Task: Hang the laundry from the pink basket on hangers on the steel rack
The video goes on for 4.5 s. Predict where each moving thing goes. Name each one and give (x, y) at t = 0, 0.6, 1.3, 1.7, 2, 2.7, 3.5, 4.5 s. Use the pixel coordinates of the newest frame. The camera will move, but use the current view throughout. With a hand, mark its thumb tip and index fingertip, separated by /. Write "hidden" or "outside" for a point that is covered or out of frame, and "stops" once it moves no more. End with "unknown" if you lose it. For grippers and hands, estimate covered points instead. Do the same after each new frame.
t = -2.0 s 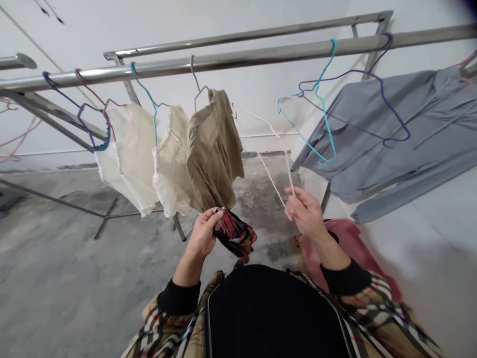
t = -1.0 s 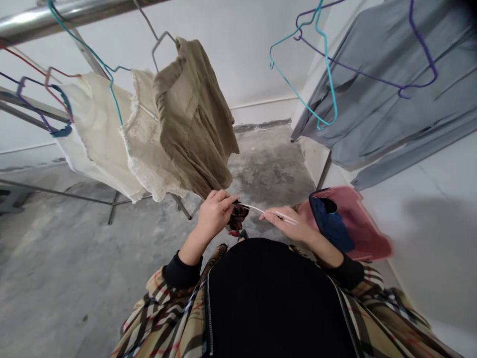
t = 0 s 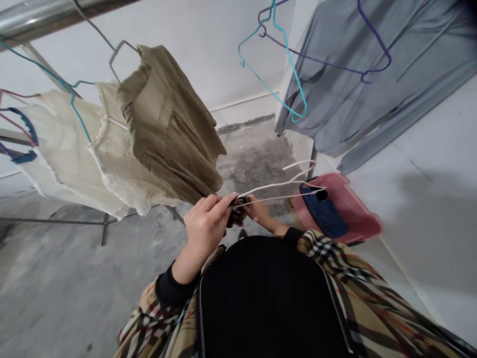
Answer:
red patterned top: (237, 212) (235, 220) (244, 210) (242, 210) (244, 214) (252, 208) (262, 188) (220, 120)
pale pink hanger: (283, 186) (267, 185) (244, 187) (243, 188) (246, 192) (244, 190) (262, 127) (187, 17)
left hand: (226, 205)/(232, 194) (210, 207)/(216, 196) (199, 209)/(201, 202) (195, 210)/(198, 202) (198, 211)/(202, 204) (206, 204)/(205, 197) (209, 196)/(206, 189) (221, 196)/(224, 194)

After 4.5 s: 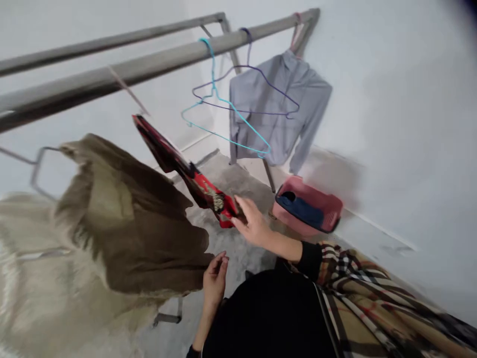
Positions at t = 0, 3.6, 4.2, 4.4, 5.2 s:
red patterned top: (200, 184) (224, 238) stops
pale pink hanger: (143, 111) (150, 125) stops
blue ruffled top: (302, 211) (233, 257) (231, 333) (239, 348) (242, 317)
turquoise hanger: (224, 117) (224, 117) (225, 114) (212, 118) (213, 113)
left hand: (228, 259)/(226, 254) (137, 346)/(144, 345) (197, 348)/(201, 334) (221, 317)/(228, 309) (222, 303)/(228, 291)
right hand: (237, 218)/(235, 196) (272, 186)/(267, 186) (262, 152)/(258, 145) (247, 143)/(242, 132) (241, 130)/(236, 131)

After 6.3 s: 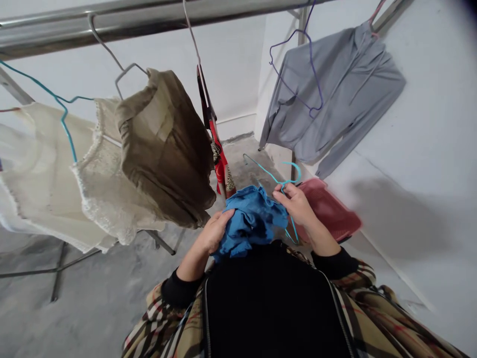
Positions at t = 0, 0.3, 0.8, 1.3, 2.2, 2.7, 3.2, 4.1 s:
blue ruffled top: (250, 219) (247, 228) (260, 220) (261, 225) (241, 216) (261, 216) (250, 219) (256, 214)
turquoise hanger: (279, 187) (265, 194) (279, 185) (292, 203) (285, 212) (282, 200) (272, 203) (248, 201)
left hand: (235, 209)/(239, 217) (246, 216)/(251, 226) (237, 212)/(242, 199) (253, 212)/(253, 216) (263, 220)/(266, 217) (253, 212)/(257, 205) (244, 212)/(244, 205) (228, 214)/(226, 211)
right hand: (273, 194)/(274, 193) (260, 222)/(264, 209) (278, 211)/(284, 212) (296, 207)/(302, 218) (273, 214)/(278, 228) (289, 206)/(289, 206) (279, 211)/(276, 211) (293, 210)/(290, 200)

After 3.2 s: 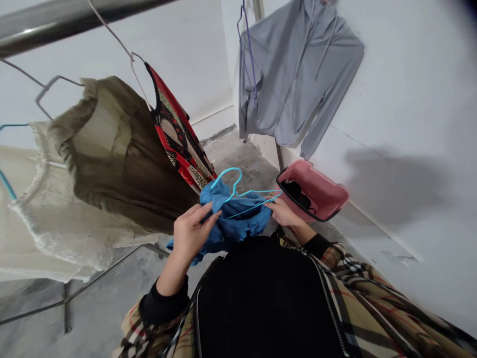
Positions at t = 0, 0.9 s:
turquoise hanger: (240, 199) (220, 202)
left hand: (218, 213)/(218, 206) (206, 218)/(204, 214)
right hand: (262, 202)/(260, 202) (270, 200)/(266, 190)

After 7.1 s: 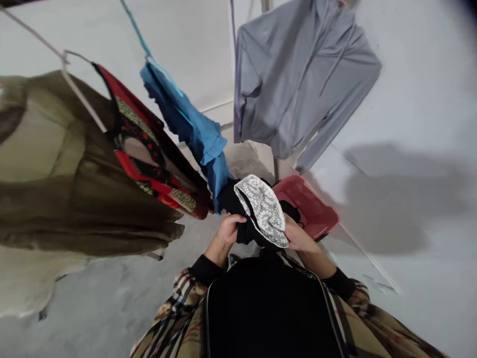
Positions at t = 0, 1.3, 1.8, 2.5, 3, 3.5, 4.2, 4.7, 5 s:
black top with white lace collar: (255, 211) (261, 233) (269, 260) (242, 245) (247, 244) (269, 246) (261, 241) (233, 288) (224, 293)
purple hanger: (236, 70) (236, 70) (236, 70) (236, 70) (236, 70) (236, 70) (236, 70) (236, 70) (239, 86)
left hand: (247, 221)/(250, 202) (217, 247)/(217, 238) (237, 250)/(223, 222) (236, 225)/(232, 222) (246, 242)/(243, 232) (242, 245)/(224, 227) (221, 230)/(223, 224) (217, 268)/(211, 273) (209, 274)/(204, 279)

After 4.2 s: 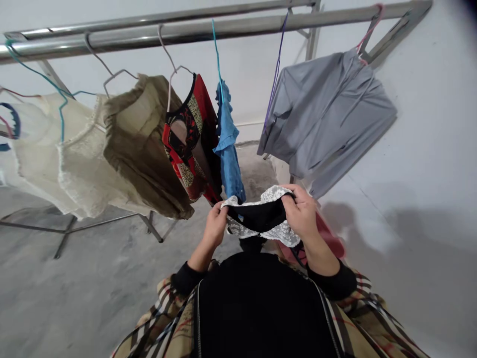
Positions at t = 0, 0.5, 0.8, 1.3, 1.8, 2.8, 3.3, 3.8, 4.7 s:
black top with white lace collar: (259, 219) (229, 236) (221, 239) (216, 235) (217, 222) (236, 227) (237, 231) (231, 235) (230, 231)
purple hanger: (274, 85) (274, 85) (273, 96) (271, 117) (270, 225) (269, 214) (257, 220) (253, 221) (246, 219)
left hand: (230, 205)/(232, 203) (222, 216)/(216, 222) (215, 219)/(210, 226) (199, 216)/(197, 221) (199, 205)/(198, 207) (231, 225)/(232, 214) (220, 233)/(225, 224) (207, 239)/(210, 228) (198, 241)/(201, 230)
right hand: (284, 195)/(276, 189) (272, 159)/(271, 150) unknown

